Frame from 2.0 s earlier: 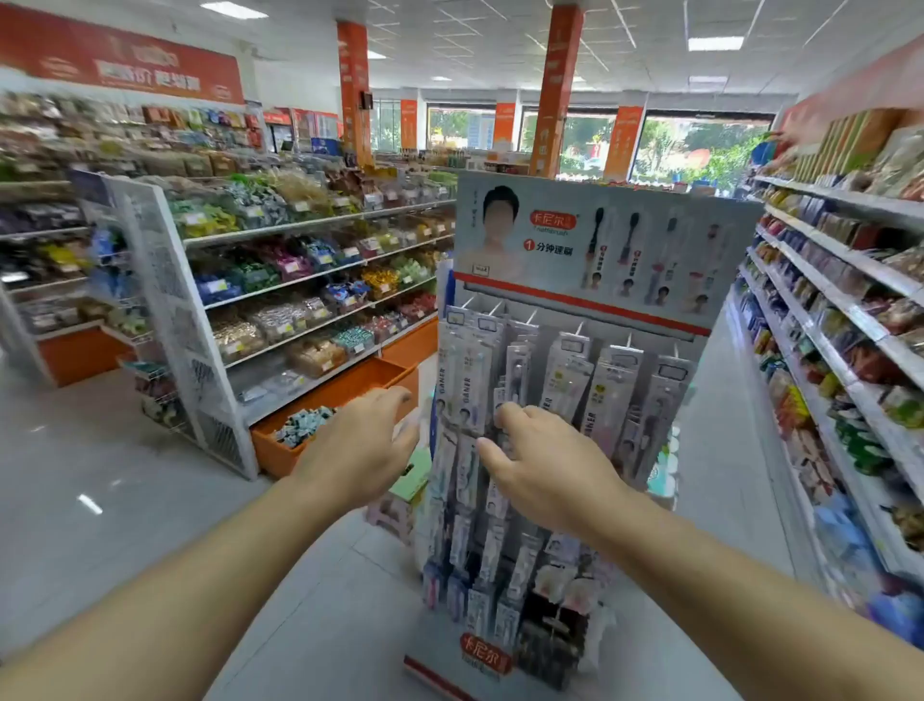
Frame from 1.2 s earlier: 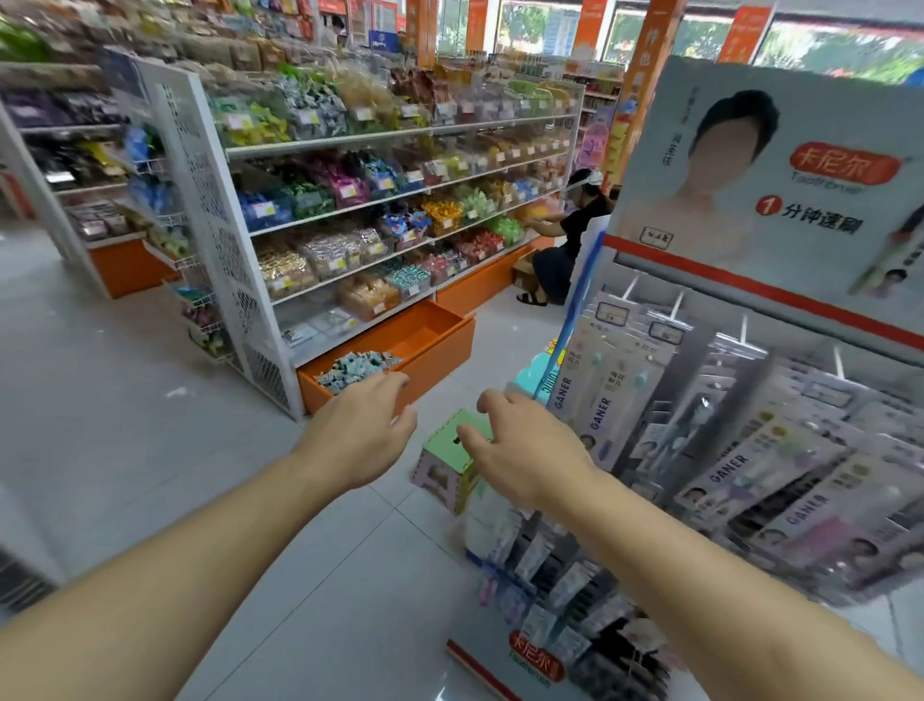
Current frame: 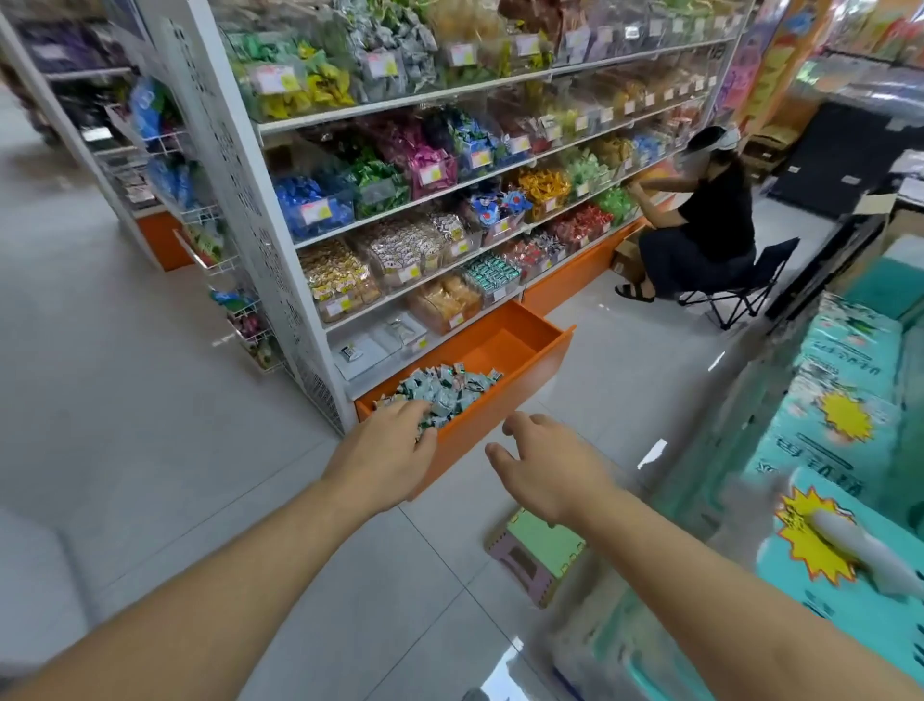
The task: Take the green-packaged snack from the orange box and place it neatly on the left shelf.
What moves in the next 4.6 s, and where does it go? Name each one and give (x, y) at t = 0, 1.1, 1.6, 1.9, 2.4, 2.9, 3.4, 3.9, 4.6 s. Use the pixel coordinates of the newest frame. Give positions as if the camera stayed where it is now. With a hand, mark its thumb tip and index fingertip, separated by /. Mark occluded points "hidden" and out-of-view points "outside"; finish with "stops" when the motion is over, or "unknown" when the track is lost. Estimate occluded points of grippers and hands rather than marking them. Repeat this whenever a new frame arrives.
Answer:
left hand: (433, 420)/(431, 405) (406, 265)/(404, 260) (394, 275)/(389, 273) (403, 302)/(394, 301) (417, 376)/(405, 375) (427, 387)/(414, 380) (437, 373)/(422, 368) (427, 406)/(419, 392) (429, 399)/(419, 393)
right hand: (490, 438)/(509, 434) (435, 255)/(445, 260) (420, 261)/(417, 263) (425, 289)/(423, 290) (433, 374)/(426, 368) (429, 390)/(419, 379) (444, 375)/(434, 362) (441, 403)/(433, 386) (434, 395)/(429, 381)

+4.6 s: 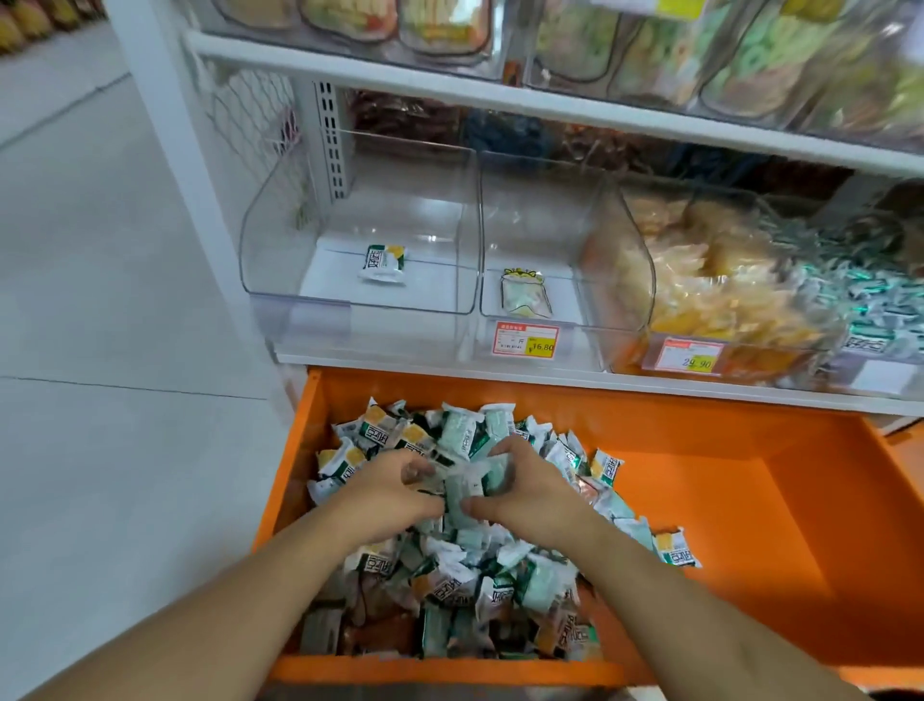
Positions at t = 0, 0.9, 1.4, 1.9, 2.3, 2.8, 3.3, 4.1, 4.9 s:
bunch of green-and-white snack packets: (462, 486) (436, 349) (415, 351) (409, 334) (421, 306) (455, 318) (438, 337) (432, 324) (435, 316)
left hand: (444, 506)/(440, 467) (436, 355)/(425, 323) (392, 355)/(418, 348) (397, 352)/(405, 335) (402, 327)/(402, 288) (410, 325)/(434, 316) (457, 348)/(454, 343) (468, 341)/(444, 332) (430, 337)/(427, 332)
right hand: (466, 506)/(489, 457) (451, 347)/(469, 312) (424, 370)/(435, 291) (436, 369)/(461, 311) (463, 341)/(493, 305) (483, 337)/(485, 291) (441, 379)/(468, 299) (443, 364)/(437, 339) (437, 329)/(442, 276)

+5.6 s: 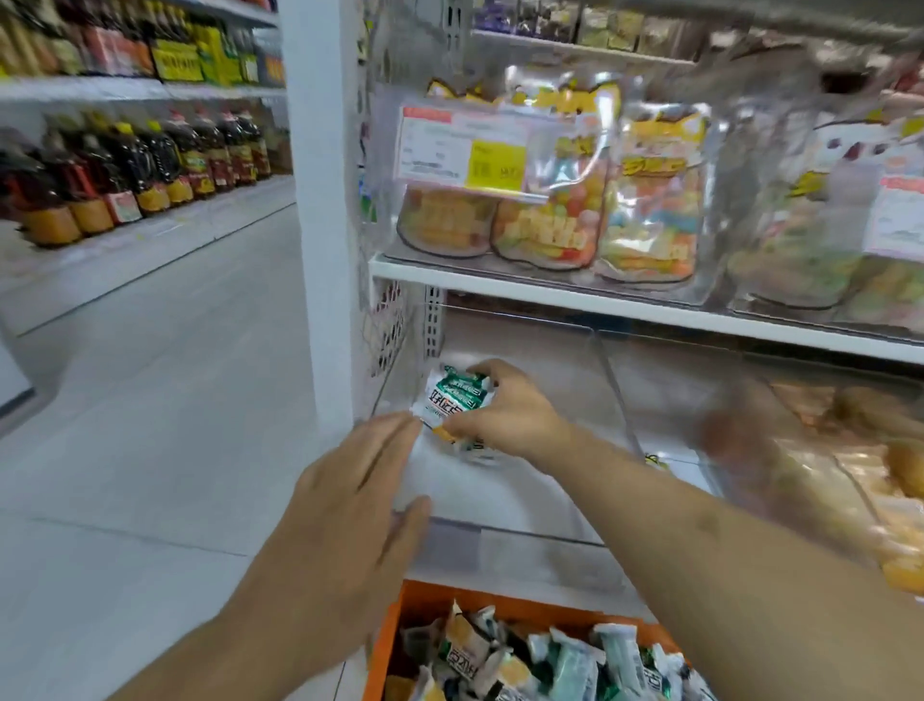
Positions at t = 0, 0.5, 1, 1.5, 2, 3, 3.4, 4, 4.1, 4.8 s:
single green-and-white snack packet: (486, 444) (486, 444) (486, 444) (483, 444) (487, 413) (544, 405) stops
left hand: (427, 486)/(422, 399) (423, 508)/(424, 423) (422, 507)/(421, 424) (425, 498)/(418, 408) (492, 450)/(474, 390) (542, 408)/(536, 390) (541, 406)/(517, 378) (619, 497)/(600, 452) (655, 586)/(624, 535) outside/(554, 643)
right hand: (446, 430)/(466, 381) (441, 422)/(453, 369) (434, 416)/(474, 360) (472, 474)/(484, 430) (469, 405)/(481, 386) (610, 431)/(608, 392) (609, 431)/(611, 398) (682, 542)/(691, 475) (713, 632)/(716, 563) outside/(631, 670)

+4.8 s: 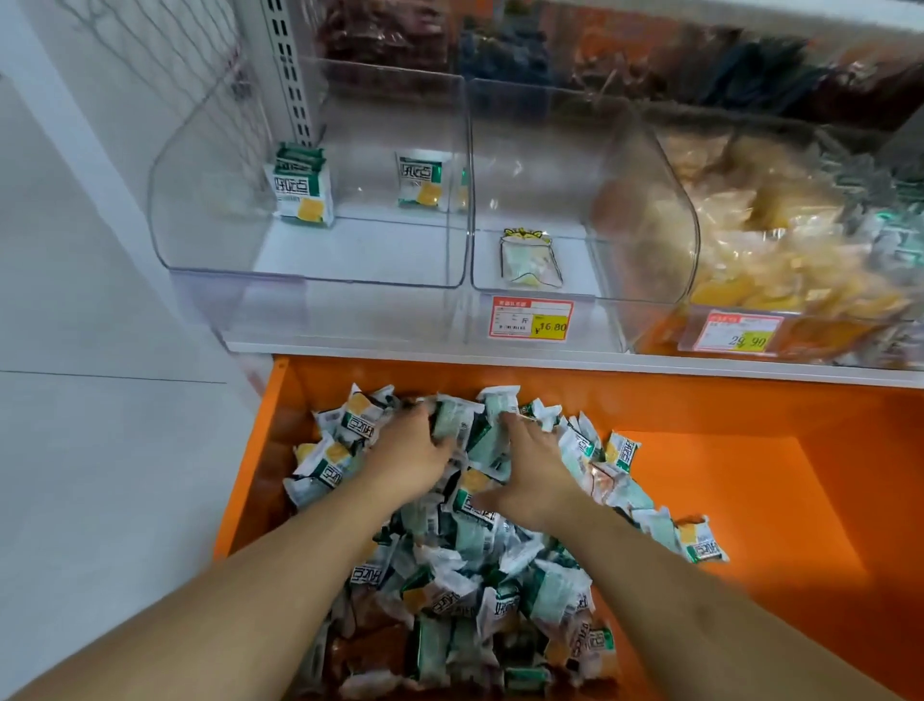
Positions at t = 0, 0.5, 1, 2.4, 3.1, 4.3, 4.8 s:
bunch of green-and-white snack packets: (471, 435) (478, 439) (463, 412) (459, 298) (365, 245) (367, 187) (364, 180)
left hand: (456, 437)/(438, 402) (468, 443)/(448, 414) (423, 450)/(430, 388) (413, 283)/(442, 286) (335, 249)/(345, 211) (242, 261)/(258, 214) (243, 261)/(262, 218)
right hand: (470, 502)/(502, 413) (484, 493)/(499, 444) (514, 444)/(516, 416) (481, 360)/(481, 241) (352, 274)/(366, 211) (354, 186)/(362, 140) (361, 177)/(377, 143)

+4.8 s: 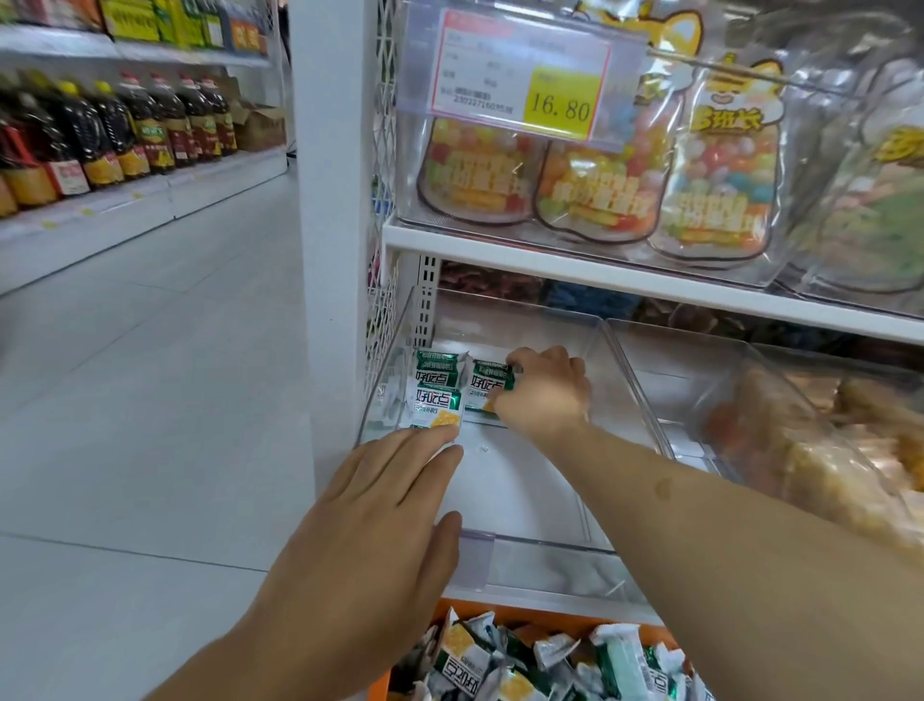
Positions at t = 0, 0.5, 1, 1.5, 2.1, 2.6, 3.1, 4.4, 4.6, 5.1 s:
bunch of green-and-white snack packets: hidden hidden hidden outside outside outside outside (807, 669) (814, 680) (808, 699)
left hand: (449, 519)/(455, 461) (456, 513)/(461, 446) (620, 653)/(584, 556) outside outside outside outside outside/(647, 593) outside/(689, 637) outside/(759, 665)
right hand: (498, 392)/(511, 360) (490, 387)/(524, 355) (647, 589)/(657, 555) outside outside outside outside outside/(876, 658) outside/(873, 651) outside/(788, 612)

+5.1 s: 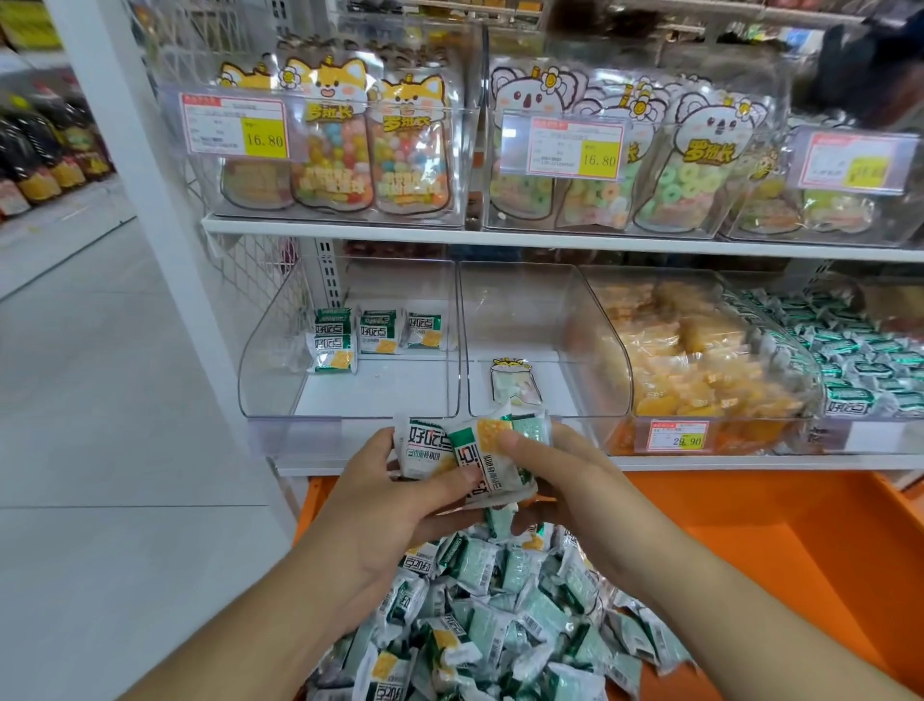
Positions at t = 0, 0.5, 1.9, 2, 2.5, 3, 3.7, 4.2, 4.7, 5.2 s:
bunch of green-and-white snack packets: (471, 455) (457, 447) (466, 447) (468, 438) (456, 445) (460, 458) (453, 451) (406, 380) (423, 360) (414, 361)
left hand: (477, 487)/(455, 447) (455, 466)/(421, 424) (421, 416)/(378, 402) (432, 417)/(386, 407) (478, 482)/(463, 451) (481, 507)/(446, 453) (465, 481)/(454, 455) (420, 409)/(406, 353) (438, 378)/(416, 332) (422, 383)/(404, 330)
right hand: (501, 435)/(501, 425) (499, 450)/(515, 451) (516, 497)/(512, 441) (520, 481)/(516, 427) (471, 469)/(463, 414) (457, 511)/(473, 444) (447, 501)/(457, 425) (416, 433)/(422, 322) (459, 405)/(467, 338) (462, 412)/(464, 350)

